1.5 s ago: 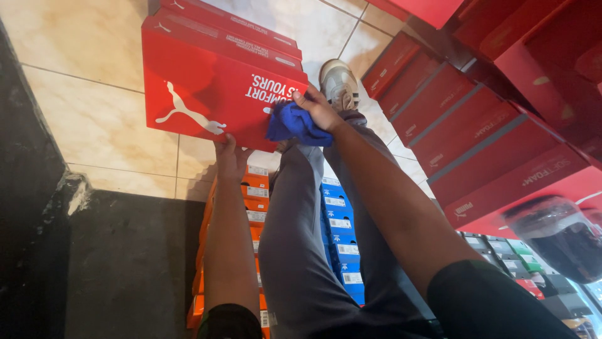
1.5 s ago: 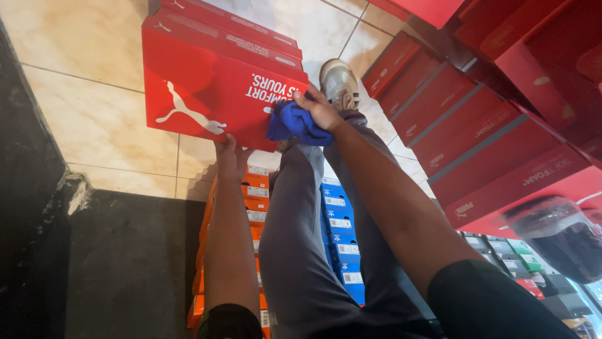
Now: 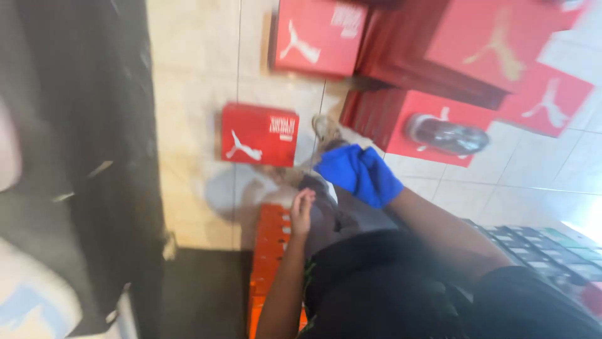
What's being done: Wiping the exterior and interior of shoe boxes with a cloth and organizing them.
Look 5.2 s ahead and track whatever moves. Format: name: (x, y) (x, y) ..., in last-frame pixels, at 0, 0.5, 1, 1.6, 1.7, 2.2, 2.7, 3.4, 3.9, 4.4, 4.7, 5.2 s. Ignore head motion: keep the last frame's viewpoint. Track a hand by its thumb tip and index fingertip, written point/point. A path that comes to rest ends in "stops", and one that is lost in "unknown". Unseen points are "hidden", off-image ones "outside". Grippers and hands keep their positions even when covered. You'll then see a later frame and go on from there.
blue cloth: (359, 173) (535, 178) outside (490, 23) (451, 0) outside outside outside outside outside outside outside
red Puma shoe box: (318, 36) (318, 36) (318, 36) (318, 36) (318, 36) (318, 36) outside outside outside outside outside outside
left hand: (308, 196)/(308, 189) (350, 143)/(352, 131) (380, 113)/(381, 104) (310, 4)/(309, 3) outside outside outside outside outside outside outside outside
right hand: (366, 167)/(344, 161) (563, 142)/(556, 134) outside outside outside outside outside outside outside outside outside outside

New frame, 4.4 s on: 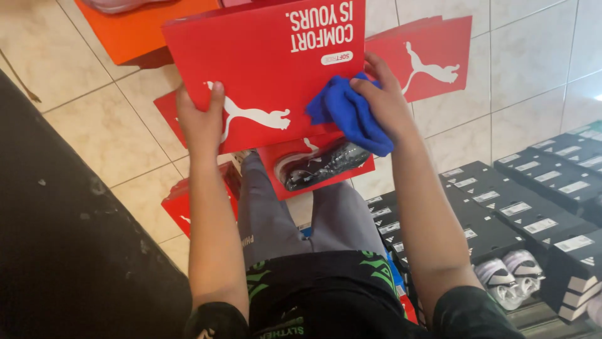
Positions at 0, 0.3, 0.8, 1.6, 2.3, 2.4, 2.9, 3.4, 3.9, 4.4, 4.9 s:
blue cloth: (350, 113) (349, 121) (312, 69) (273, 63) (230, 79) (235, 112) (252, 107) (297, 107) (312, 93) (232, 124) (219, 77)
red Puma shoe box: (271, 73) (272, 74) (270, 84) (294, 79) (290, 85) (289, 90) (293, 87) (287, 91) (281, 94) (277, 95) (266, 91)
left hand: (215, 86)/(199, 79) (220, 75)/(189, 61) (212, 81)/(170, 65) (202, 90)/(191, 72) (191, 95)/(188, 75) (192, 95)/(188, 77) (198, 101)/(195, 83) unknown
right hand: (353, 83)/(359, 55) (356, 88)/(365, 59) (306, 84)/(324, 40) (272, 91)/(263, 42) (238, 111)/(218, 69) (244, 138)/(218, 106) (253, 106)/(233, 61) (289, 86)/(300, 71) (297, 110)/(293, 69) (236, 148)/(207, 121) (225, 108)/(203, 65)

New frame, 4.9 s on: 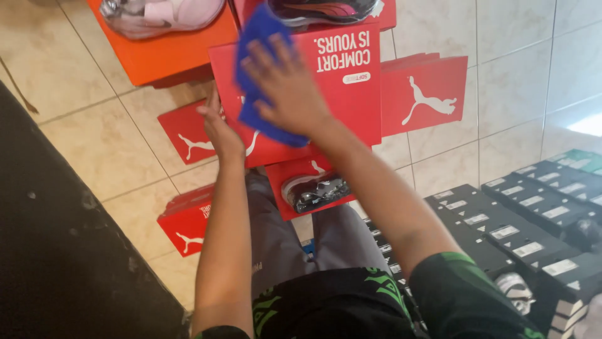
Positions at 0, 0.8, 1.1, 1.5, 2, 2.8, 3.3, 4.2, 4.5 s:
blue cloth: (263, 75) (250, 116) (317, 77) (257, 113) (243, 119) (337, 85) (319, 86) (329, 55) (310, 102)
red Puma shoe box: (301, 92) (302, 95) (296, 94) (303, 90) (302, 90) (331, 73) (319, 74) stops
left hand: (201, 109)/(214, 82) (207, 137)/(168, 100) (205, 124)/(188, 84) (204, 132)/(174, 95) (179, 132)/(181, 93) (207, 110)/(208, 99) (246, 82)/(226, 63) stops
right hand: (265, 105)/(251, 63) (260, 143)/(232, 119) (304, 91)/(300, 52) (268, 136)/(243, 112) (254, 147)/(230, 117) (330, 112)/(317, 84) (313, 112)/(304, 76) (316, 64)/(321, 16) (303, 127)/(294, 91)

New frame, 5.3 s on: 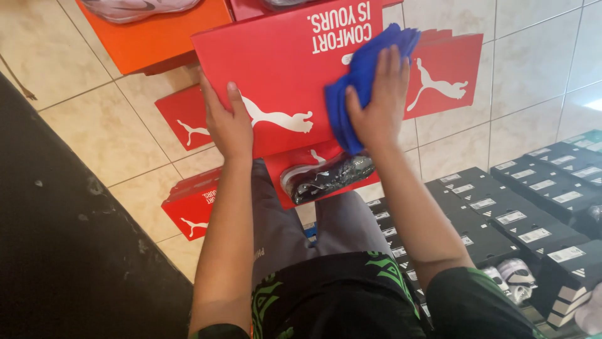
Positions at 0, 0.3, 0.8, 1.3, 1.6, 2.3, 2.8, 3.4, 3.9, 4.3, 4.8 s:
blue cloth: (367, 85) (374, 43) (370, 66) (372, 126) (360, 38) (364, 39) (367, 120) (278, 70) (233, 77) (262, 60) (331, 43)
red Puma shoe box: (292, 80) (294, 82) (305, 69) (308, 69) (311, 67) (310, 62) (298, 74) (282, 99) (278, 103) stops
left hand: (229, 86)/(200, 72) (245, 82)/(201, 72) (251, 78)/(205, 67) (253, 76)/(209, 66) (251, 78)/(212, 67) (254, 75)/(213, 64) (255, 83)/(208, 69) (240, 106)/(194, 95) (235, 109)/(193, 99) stops
right hand: (347, 89)/(379, 53) (374, 16)/(370, 23) (374, 44)/(365, 40) (368, 105)/(372, 85) (366, 11)/(357, 10) (371, 7)/(367, 2) (366, 101)/(366, 94) (262, 72)/(266, 28) (192, 61)/(210, 48) (227, 39)/(259, 43) (302, 19)/(317, 23)

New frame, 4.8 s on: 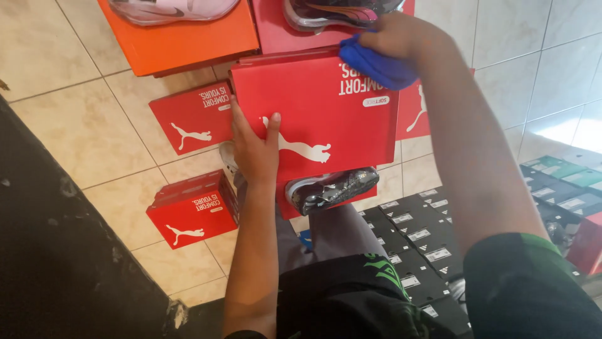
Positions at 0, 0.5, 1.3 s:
blue cloth: (376, 62) (253, 86) (257, 82)
right hand: (356, 38)/(361, 41) (230, 55)/(254, 61) (234, 54)/(256, 55)

